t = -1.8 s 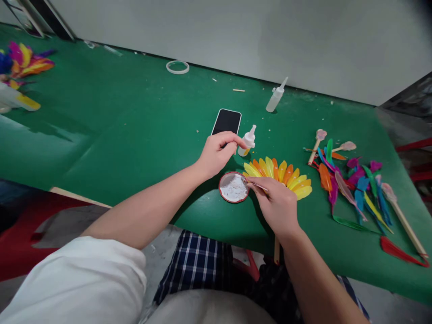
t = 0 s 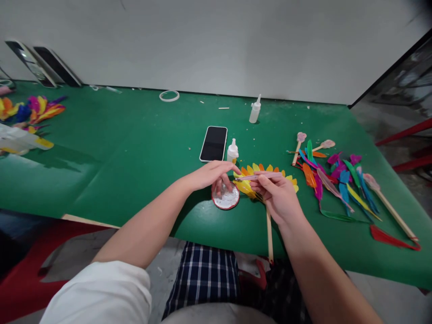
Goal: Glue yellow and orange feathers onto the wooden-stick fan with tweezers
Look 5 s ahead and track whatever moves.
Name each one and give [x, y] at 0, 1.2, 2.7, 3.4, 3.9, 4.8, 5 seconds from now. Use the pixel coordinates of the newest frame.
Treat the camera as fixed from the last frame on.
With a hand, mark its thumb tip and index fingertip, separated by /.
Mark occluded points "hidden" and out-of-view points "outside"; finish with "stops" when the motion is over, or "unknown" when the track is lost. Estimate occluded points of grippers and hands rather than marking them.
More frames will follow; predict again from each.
glue bottle with yellow label: [233, 153] [229, 152] [213, 171] stops
pink tweezers: [258, 177] [301, 164] [288, 168] [286, 167] stops
left hand: [234, 165]/[241, 174] [235, 159]/[226, 147] [214, 160]/[219, 171] [218, 163]/[219, 169] [219, 164]/[219, 170] [223, 169]/[220, 170] [226, 172]/[221, 171]
right hand: [258, 175]/[257, 174] [305, 162]/[298, 160] [287, 166]/[282, 164] [286, 166]/[282, 164] stops

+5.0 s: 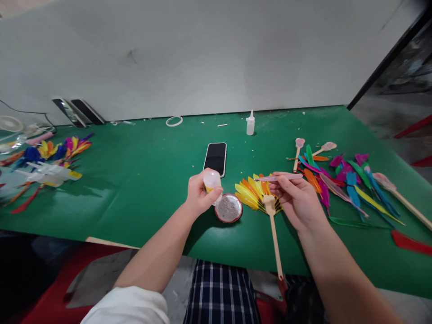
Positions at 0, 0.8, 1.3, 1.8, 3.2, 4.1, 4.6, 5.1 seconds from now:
glue bottle with yellow label: [213, 184] [214, 187] [230, 206] [220, 183] [213, 173] stops
pink tweezers: [279, 177] [278, 179] [273, 180] [273, 180] [262, 184] stops
left hand: [222, 187]/[219, 186] [229, 191]/[219, 184] [244, 208]/[232, 192] [232, 188]/[228, 186] [201, 157]/[216, 169] stops
right hand: [278, 176]/[275, 175] [276, 177]/[274, 175] [271, 178]/[271, 177] [270, 180]/[269, 178] [260, 185]/[260, 184] stops

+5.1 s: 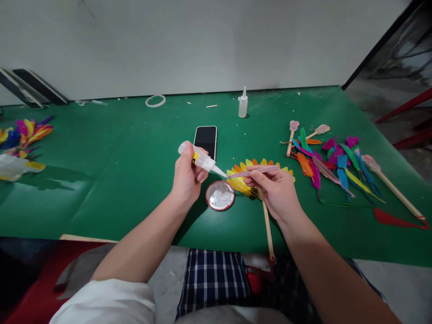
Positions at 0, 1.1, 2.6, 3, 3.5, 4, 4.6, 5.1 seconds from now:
glue bottle with yellow label: [201, 158] [202, 149] [225, 146] stops
left hand: [187, 140]/[205, 155] [192, 142]/[204, 149] [231, 158]/[224, 136] [213, 155]/[213, 130] [210, 154]/[221, 152] [214, 157]/[227, 157] [216, 158]/[228, 159] [225, 171]/[236, 178]
right hand: [250, 171]/[250, 169] [251, 171]/[251, 171] [260, 172]/[258, 169] [259, 176]/[252, 174] [258, 178]/[251, 177] [259, 181]/[250, 179] [256, 180]/[249, 179] [258, 181]/[250, 173]

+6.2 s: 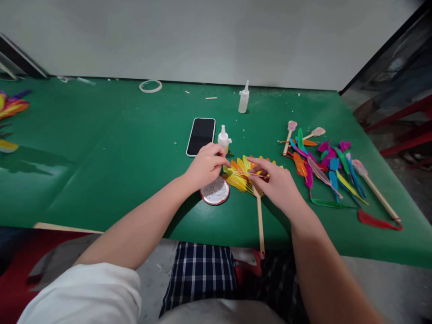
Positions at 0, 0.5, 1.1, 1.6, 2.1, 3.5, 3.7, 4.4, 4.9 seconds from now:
pink tweezers: [252, 175] [251, 175] [252, 175] [254, 176] [255, 181] [254, 175] [256, 167] [245, 170] [261, 164]
left hand: [219, 161]/[230, 168] [220, 165]/[232, 173] [222, 165]/[233, 173] [223, 165]/[234, 173] [219, 162]/[233, 165] [224, 163]/[238, 153] [216, 153]/[223, 152] [237, 171]/[237, 168] [213, 141]/[214, 154]
right hand: [253, 176]/[246, 160] [253, 176]/[246, 161] [254, 177]/[247, 162] [255, 179]/[249, 160] [256, 182]/[248, 169] [255, 171]/[250, 173] [259, 167]/[252, 168] [251, 171]/[243, 173] [262, 164]/[253, 165]

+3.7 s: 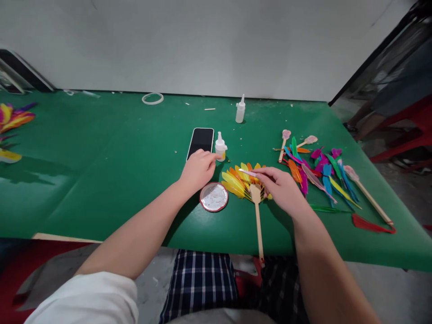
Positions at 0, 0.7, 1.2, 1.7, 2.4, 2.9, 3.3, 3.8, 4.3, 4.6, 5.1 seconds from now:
glue bottle with yellow label: [220, 148] [219, 149] [219, 149] [220, 148] [203, 141] [183, 147] [184, 148] stops
pink tweezers: [253, 174] [243, 177] [257, 171] [258, 165] [264, 168] [258, 184] [236, 185] [241, 182] [239, 184] [234, 188] [230, 192]
left hand: [215, 161]/[221, 160] [235, 178]/[235, 175] [212, 150]/[213, 162] [227, 158]/[220, 143] [187, 129]/[200, 138] [161, 122]/[184, 146] [165, 122]/[185, 144] [160, 121]/[184, 144] [161, 121]/[184, 143] stops
right hand: [256, 174]/[249, 175] [249, 178]/[241, 180] [258, 171]/[250, 172] [264, 166]/[255, 166] [264, 168]/[262, 164] [261, 165]/[259, 178] [228, 186]/[223, 179] [233, 183]/[232, 184] [232, 185]/[229, 184] [227, 189]/[223, 186] [221, 193]/[215, 191]

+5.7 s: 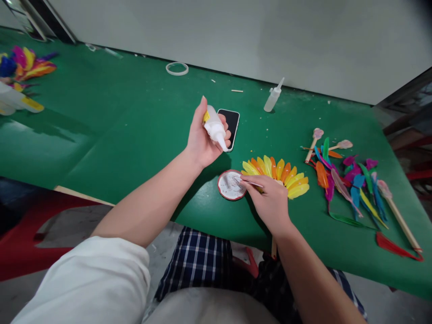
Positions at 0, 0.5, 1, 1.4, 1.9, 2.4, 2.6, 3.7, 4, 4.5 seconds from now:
glue bottle with yellow label: [215, 128] [215, 128] [215, 128] [216, 129] [225, 156] [225, 162] [225, 161] [239, 136] [253, 137] [243, 152]
pink tweezers: [252, 183] [252, 183] [252, 182] [254, 181] [263, 174] [267, 173] [268, 172] [331, 161] [331, 161] [328, 160]
left hand: [198, 90]/[219, 122] [201, 90]/[219, 123] [202, 89]/[219, 125] [204, 92]/[220, 125] [244, 133]/[235, 156] [248, 143]/[238, 163] [248, 142]/[238, 163] [251, 129]/[244, 133] [258, 139]/[256, 132] [254, 146]/[244, 149]
right hand: [244, 182]/[238, 180] [244, 182]/[239, 179] [243, 182]/[238, 179] [246, 180]/[241, 178] [256, 174]/[254, 172] [260, 173]/[259, 172] [262, 173]/[261, 172] [334, 157]/[328, 156] [332, 156]/[328, 156] [329, 158]/[326, 156]

